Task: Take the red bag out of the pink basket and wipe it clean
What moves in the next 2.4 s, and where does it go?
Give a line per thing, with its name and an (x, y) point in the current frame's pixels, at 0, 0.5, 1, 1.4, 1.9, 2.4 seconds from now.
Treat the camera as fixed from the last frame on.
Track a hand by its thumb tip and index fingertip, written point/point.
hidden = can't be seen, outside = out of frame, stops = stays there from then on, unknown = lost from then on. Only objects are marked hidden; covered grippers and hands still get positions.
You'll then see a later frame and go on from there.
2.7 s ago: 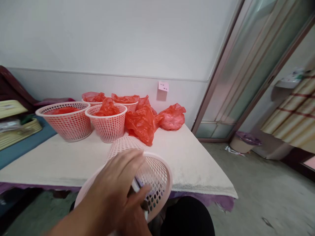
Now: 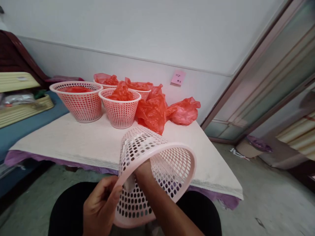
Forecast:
pink perforated plastic basket: (151, 175) (148, 176) (148, 179) (145, 168) (135, 166) (130, 159)
brown and white striped cloth: (130, 174) (138, 167) (136, 167) (128, 203) (175, 185) (179, 174)
left hand: (118, 184)/(118, 179) (115, 187)/(115, 182) (113, 191)/(112, 187) (109, 176)/(105, 177) (96, 175)/(95, 176) (135, 211)/(138, 189)
right hand: (130, 156)/(129, 147) (139, 171)/(136, 161) (139, 172)/(137, 165) (137, 219)/(136, 211) (177, 193)/(177, 184) (179, 178)/(179, 174)

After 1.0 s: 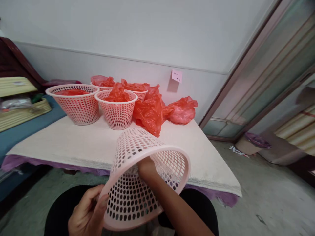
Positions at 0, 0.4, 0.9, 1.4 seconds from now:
pink perforated plastic basket: (143, 178) (140, 168) (130, 167) (126, 160)
brown and white striped cloth: (133, 168) (124, 203) (172, 184) (174, 173)
left hand: (107, 191)/(106, 187) (102, 177)/(99, 178) (90, 176)/(90, 178) (131, 211)/(133, 189)
right hand: (136, 172)/(134, 165) (133, 219)/(132, 211) (173, 192)/(173, 183) (173, 177)/(174, 172)

